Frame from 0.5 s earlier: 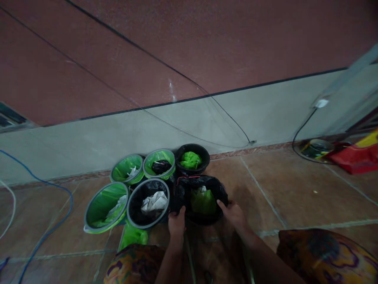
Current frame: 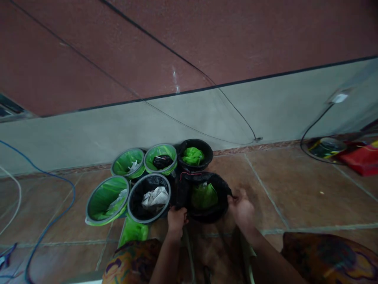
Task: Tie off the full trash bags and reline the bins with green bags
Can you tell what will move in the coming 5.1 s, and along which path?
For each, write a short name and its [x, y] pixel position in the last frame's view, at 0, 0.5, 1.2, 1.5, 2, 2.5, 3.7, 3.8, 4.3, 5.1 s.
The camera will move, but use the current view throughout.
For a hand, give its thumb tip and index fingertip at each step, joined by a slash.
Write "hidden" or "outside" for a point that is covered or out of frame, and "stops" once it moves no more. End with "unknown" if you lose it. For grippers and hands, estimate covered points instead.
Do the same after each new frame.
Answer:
left hand: [186, 209]/[183, 209] [190, 210]/[195, 223] [203, 216]/[203, 224] [204, 216]/[202, 225] [204, 216]/[203, 223] [193, 176]/[193, 180] [187, 183]/[191, 185] [187, 181]/[192, 184] [194, 174]/[198, 177] [204, 176]/[206, 186]
right hand: [226, 198]/[229, 191] [203, 220]/[202, 224] [197, 176]/[195, 176] [198, 178]/[198, 179] [206, 169]/[205, 171] [209, 175]/[205, 175] [223, 176]/[222, 179] unknown

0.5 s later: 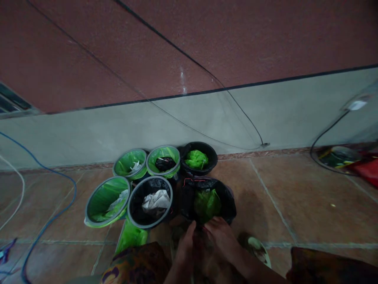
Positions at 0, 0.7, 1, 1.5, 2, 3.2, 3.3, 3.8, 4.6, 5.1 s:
left hand: [194, 219]/[198, 233] [207, 225]/[207, 234] [208, 226]/[206, 236] [209, 228]/[208, 235] [199, 184]/[199, 188] [190, 189]/[195, 191] [191, 188]/[196, 190] [199, 181]/[203, 184] [210, 183]/[211, 194] [207, 182]/[211, 190]
right hand: [206, 230]/[206, 235] [201, 181]/[199, 181] [202, 183]/[202, 185] [211, 175]/[210, 177] [214, 183]/[210, 182] [229, 183]/[228, 186] unknown

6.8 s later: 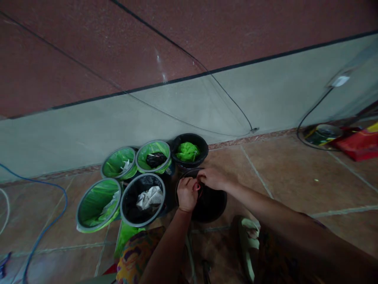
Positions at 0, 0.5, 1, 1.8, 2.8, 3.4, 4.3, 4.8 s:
left hand: [195, 182]/[199, 182] [195, 187]/[197, 192] [194, 180]/[195, 180] [204, 183]/[204, 185] [197, 182]/[197, 183] [198, 187]/[196, 177] [199, 188]/[202, 186] [197, 187]/[199, 189]

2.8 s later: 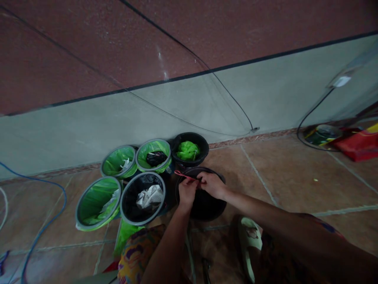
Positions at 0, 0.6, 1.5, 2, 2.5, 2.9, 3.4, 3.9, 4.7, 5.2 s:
black trash bag with red drawstring: [204, 200] [204, 199] [206, 200] [205, 199] [205, 199] [204, 197] [202, 198] [205, 191] hidden hidden
left hand: [198, 181]/[198, 182] [199, 186]/[197, 176] [200, 187]/[202, 185] [198, 187]/[199, 188] [194, 195]/[196, 196] [197, 199]/[193, 184] [197, 191]/[201, 190] [201, 165]/[206, 167] [214, 131]/[213, 127] [188, 158]/[188, 157]
right hand: [202, 186]/[196, 181] [205, 183]/[200, 186] [202, 187]/[203, 186] [204, 186]/[200, 187] [209, 180]/[205, 182] [214, 192]/[208, 183] unknown

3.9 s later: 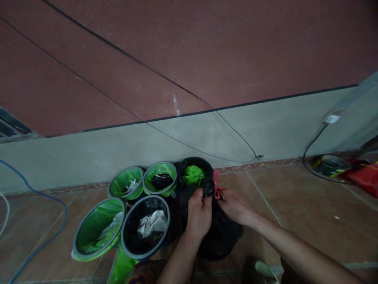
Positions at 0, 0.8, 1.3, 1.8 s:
black trash bag with red drawstring: [213, 221] hidden hidden [220, 176]
left hand: [209, 193]/[213, 195] [220, 159]/[219, 156] [194, 183]/[195, 182] [190, 190]/[191, 188]

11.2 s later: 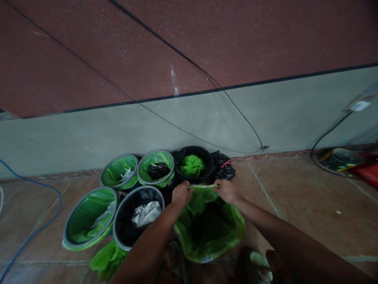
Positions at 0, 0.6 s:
left hand: [192, 190]/[190, 189] [184, 185]/[186, 187]

